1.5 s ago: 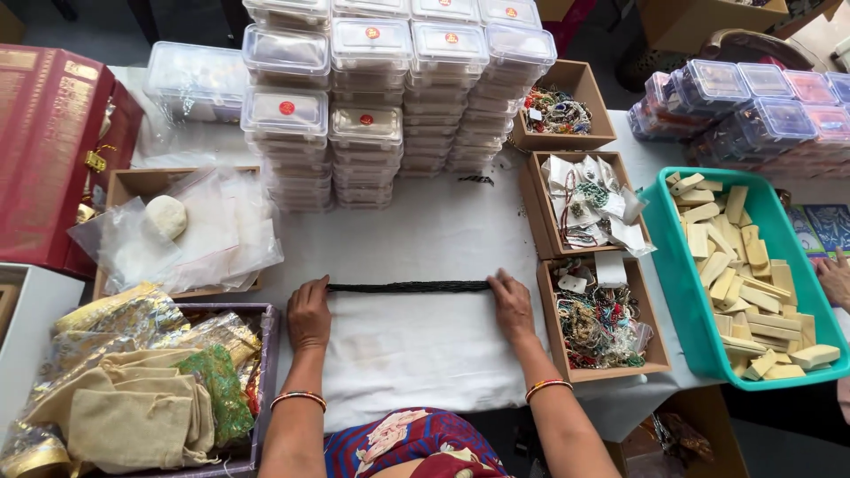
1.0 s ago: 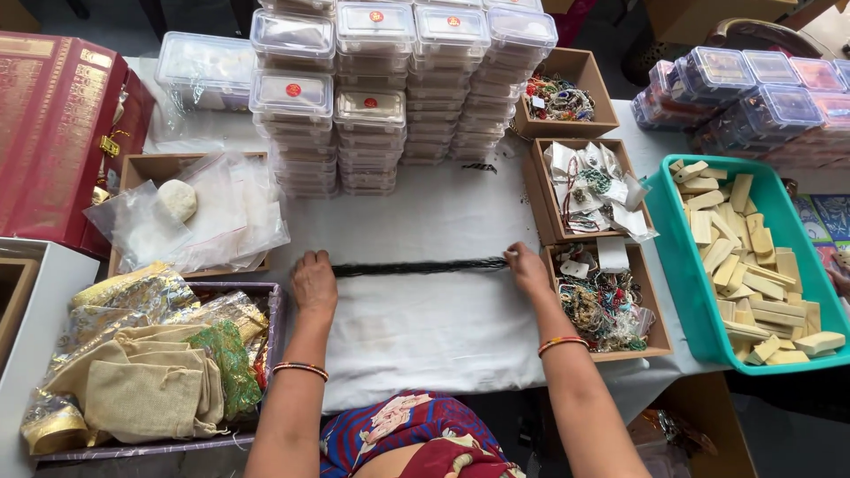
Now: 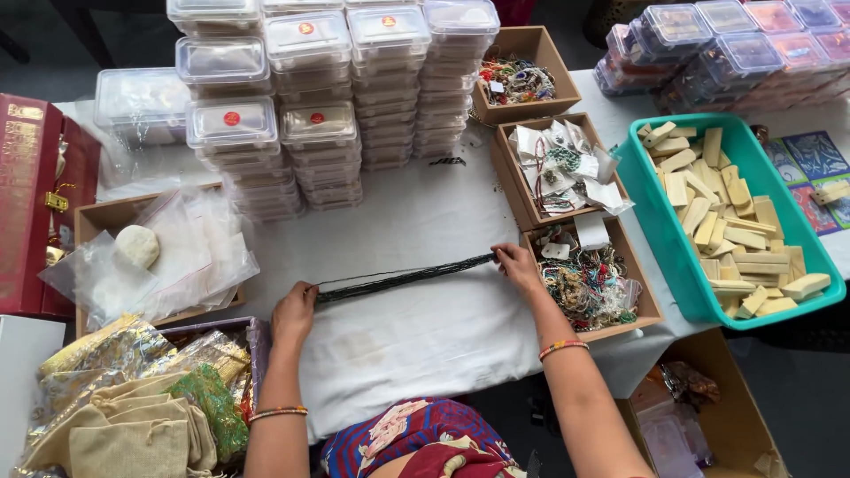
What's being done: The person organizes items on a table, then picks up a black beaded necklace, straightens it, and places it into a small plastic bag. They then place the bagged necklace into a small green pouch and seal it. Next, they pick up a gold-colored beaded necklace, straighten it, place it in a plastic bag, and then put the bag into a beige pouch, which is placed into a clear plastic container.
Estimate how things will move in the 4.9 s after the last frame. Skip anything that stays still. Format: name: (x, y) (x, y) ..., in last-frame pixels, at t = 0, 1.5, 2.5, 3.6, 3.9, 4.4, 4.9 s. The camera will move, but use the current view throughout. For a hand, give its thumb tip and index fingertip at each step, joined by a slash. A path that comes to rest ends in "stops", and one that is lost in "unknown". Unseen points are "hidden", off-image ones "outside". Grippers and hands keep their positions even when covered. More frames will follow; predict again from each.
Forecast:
black beaded necklace: (406, 278) (400, 278) (420, 279) (418, 281) (390, 271) (393, 288) (378, 257)
left hand: (310, 284)/(308, 283) (358, 300)/(331, 273) (352, 286)/(345, 279) (390, 267)/(398, 286) (382, 240)/(395, 251) (393, 258)/(396, 290) (391, 256)/(388, 261)
right hand: (497, 249)/(491, 246) (382, 300)/(383, 265) (357, 306)/(355, 268) (398, 275)/(404, 271) (391, 268)/(380, 290) (401, 272)/(405, 265) (396, 266)/(395, 263)

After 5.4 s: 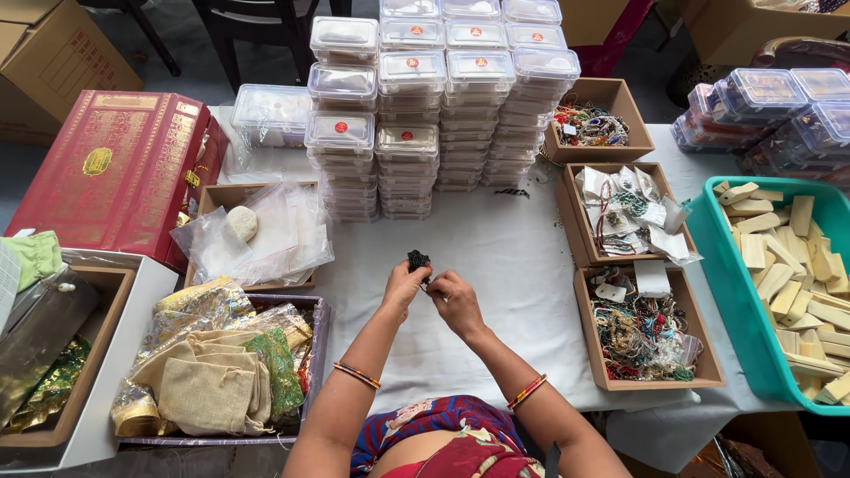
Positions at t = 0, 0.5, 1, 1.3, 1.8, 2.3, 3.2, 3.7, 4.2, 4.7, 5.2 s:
black beaded necklace: (418, 264) (435, 285) (442, 287) (447, 288) (451, 291) (445, 290) (452, 289) (427, 291) (461, 303) (477, 304) (469, 306)
left hand: (430, 268)/(429, 268) (436, 255)/(444, 284) (433, 255)/(437, 290) (439, 265)/(447, 287) (445, 273)/(448, 284) (449, 283)/(450, 279) (450, 308)/(452, 286) (436, 306)/(434, 290) (265, 240)/(269, 233) (235, 263)/(235, 260) (240, 244)/(240, 241)
right hand: (430, 290)/(429, 287) (429, 289)/(436, 254) (429, 291)/(436, 274) (434, 291)/(448, 280) (437, 297)/(451, 284) (448, 283)/(453, 274) (471, 279)/(446, 279) (443, 284)/(434, 286) (467, 297)/(457, 290) (484, 301)/(473, 293) (475, 300)/(463, 294)

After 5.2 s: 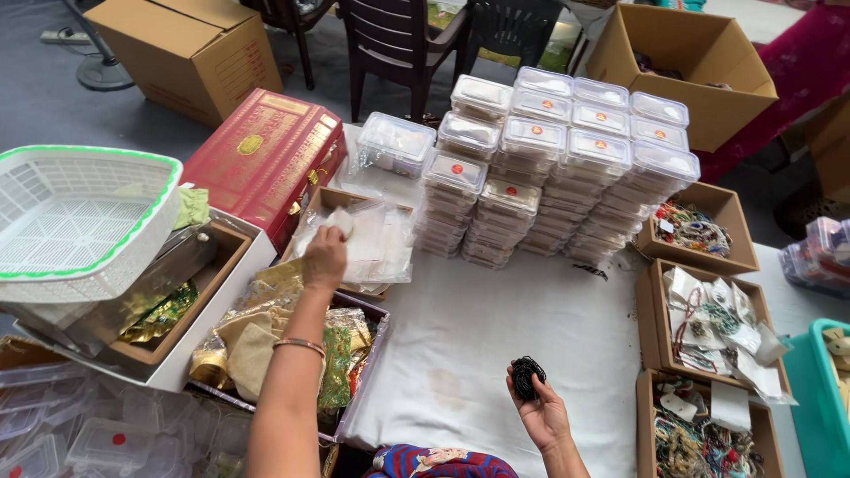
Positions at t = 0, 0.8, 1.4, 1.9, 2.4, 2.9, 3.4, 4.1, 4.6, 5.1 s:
black beaded necklace: (527, 377) (516, 371) (539, 381) (516, 381) (521, 374) (521, 379) (518, 350) (510, 351) (517, 359) (517, 344)
small clear plastic bag: (337, 226) (515, 359) (511, 362) (520, 355) (519, 360) (520, 371) (520, 352) (506, 358) (519, 360) (514, 355)
left hand: (343, 245)/(343, 242) (503, 355)/(503, 348) (493, 352)/(500, 349) (504, 363)/(518, 352) (502, 375)/(520, 356) (508, 381)/(523, 366) (507, 354)/(525, 337) (483, 379)/(488, 357) (503, 360)/(509, 357) (485, 374)/(489, 365)
right hand: (537, 373)/(524, 362) (514, 364)/(514, 358) (537, 373)/(540, 367) (515, 371)/(511, 363) (514, 365)/(526, 363) (514, 366)/(521, 366) (533, 357)/(546, 355) (519, 404)/(533, 376) (535, 370)/(539, 365) (536, 403)/(536, 384)

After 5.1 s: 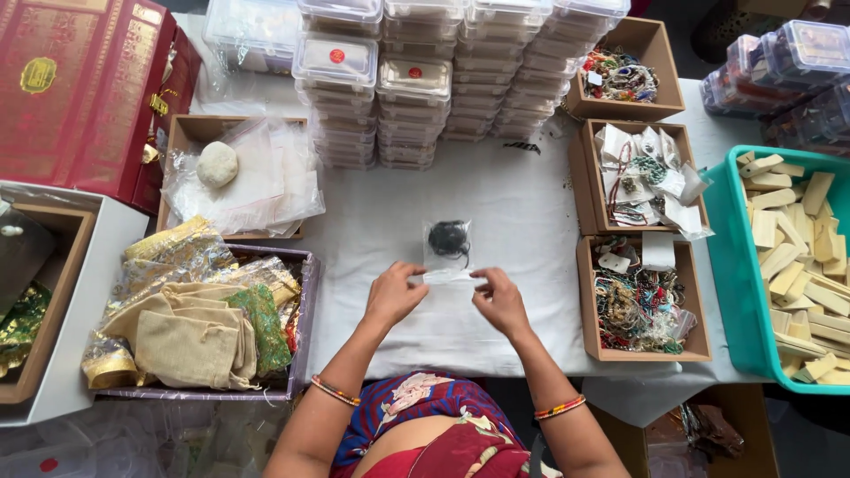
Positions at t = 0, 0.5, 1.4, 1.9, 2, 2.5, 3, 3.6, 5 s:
black beaded necklace: (448, 239) (444, 252) (440, 256) (441, 258) (440, 260) (470, 270) stops
small clear plastic bag: (446, 251) (443, 255) (442, 259) (442, 262) (440, 263) (467, 275) (469, 269) (468, 271) (466, 276)
beige cloth pouch: (186, 348) (186, 348) (177, 354) (241, 279) (330, 245) (404, 243) (410, 250) (133, 281) (153, 304)
green and gold pouch: (262, 327) (262, 327) (262, 327) (262, 327) (262, 327) (262, 327) (262, 327) (262, 327) (217, 288)
left hand: (421, 279)/(424, 268) (418, 286)/(433, 269) (242, 354)/(211, 355) (281, 302)/(280, 302) (355, 288)/(353, 283) (420, 282)/(428, 274) (418, 291)/(418, 274) (161, 310)/(157, 308) (260, 292)/(251, 296)
right hand: (478, 289)/(474, 272) (454, 289)/(446, 276) (446, 288)/(445, 277) (442, 279)/(449, 261) (438, 276)/(457, 240) (466, 297)/(486, 274) (481, 273)/(482, 270) (473, 287)/(478, 271) (466, 299)/(463, 286)

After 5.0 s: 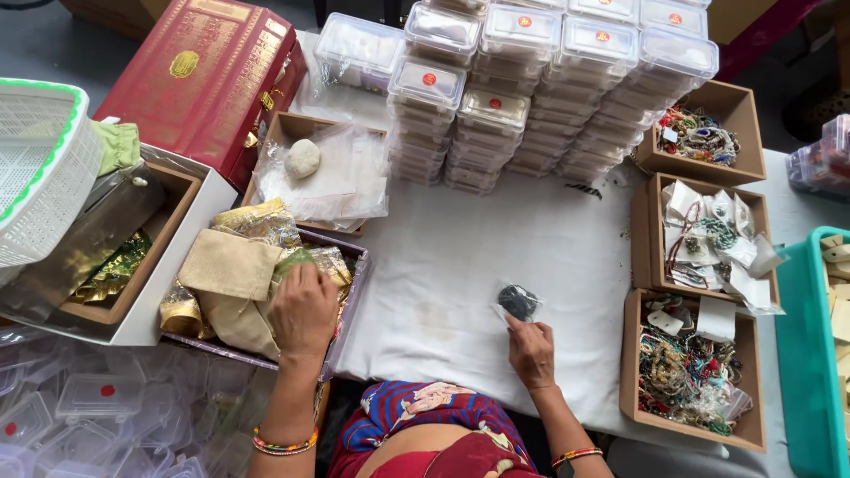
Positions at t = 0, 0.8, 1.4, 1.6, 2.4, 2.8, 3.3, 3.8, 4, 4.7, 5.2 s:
black beaded necklace: (517, 301) (519, 325) (514, 323) (515, 324) (508, 321) (509, 319) (481, 339) (479, 348) (484, 323) hidden hidden
small clear plastic bag: (515, 305) (517, 324) (514, 323) (515, 325) (507, 320) (509, 315) (476, 334) (474, 345) (482, 320) hidden hidden
green and gold pouch: (295, 264) (462, 275) (449, 284) (472, 294) (460, 280) (465, 279) (458, 274) (457, 282) (459, 280) (451, 272) (457, 263)
left hand: (329, 276)/(320, 278) (464, 251)/(464, 256) (465, 260)/(460, 256) (466, 290)/(457, 273) (449, 291)/(444, 282) (452, 298)/(455, 292) (464, 306)/(466, 295) (460, 297)/(470, 294) (457, 310)/(476, 297) (453, 320)/(473, 300) (453, 318)/(471, 298)
right hand: (511, 328)/(511, 314) (523, 337)/(528, 318) (502, 348)/(506, 334) (498, 352)/(501, 337) (528, 312)/(526, 307) (505, 340)/(518, 313) (484, 350)/(482, 338) (486, 359)/(482, 346) (489, 340)/(485, 325) (469, 324)/(466, 304) (480, 307)/(476, 295)

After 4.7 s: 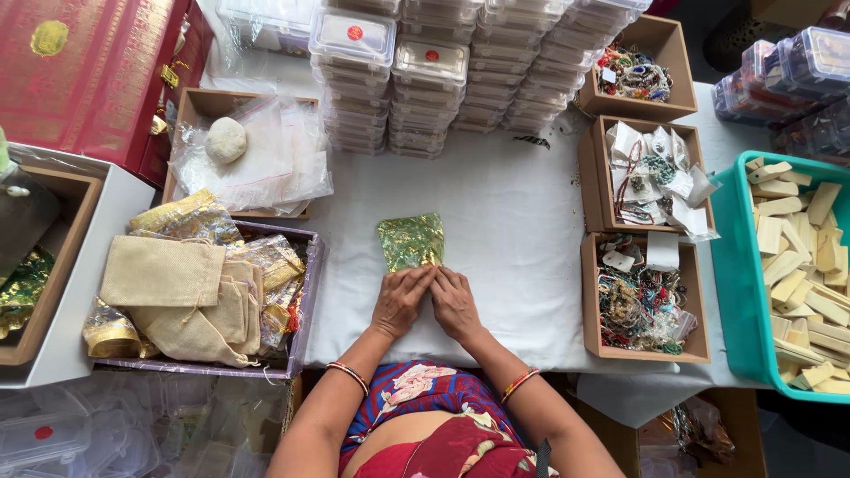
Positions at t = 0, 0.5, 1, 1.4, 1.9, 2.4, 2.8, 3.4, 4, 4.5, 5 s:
green and gold pouch: (410, 246) (415, 236) (423, 231) (415, 239) (420, 236) (439, 240) (434, 236) (440, 234) (453, 262) (462, 277) (462, 268)
left hand: (419, 295)/(437, 271) (418, 292)/(434, 270) (434, 288)/(414, 248) (430, 281)/(430, 265) (408, 278)/(409, 261) (417, 282)/(420, 268) (417, 281)/(418, 271) (425, 282)/(425, 270) (432, 281)/(439, 276) (448, 264)/(453, 246) (446, 275)/(445, 263)
right hand: (435, 295)/(430, 275) (445, 277)/(439, 265) (449, 275)/(447, 262) (456, 275)/(450, 264) (434, 284)/(427, 263) (433, 285)/(430, 273) (431, 279)/(429, 272) (435, 299)/(435, 280) (484, 289)/(476, 273) (488, 280)/(493, 274) (457, 284)/(453, 269)

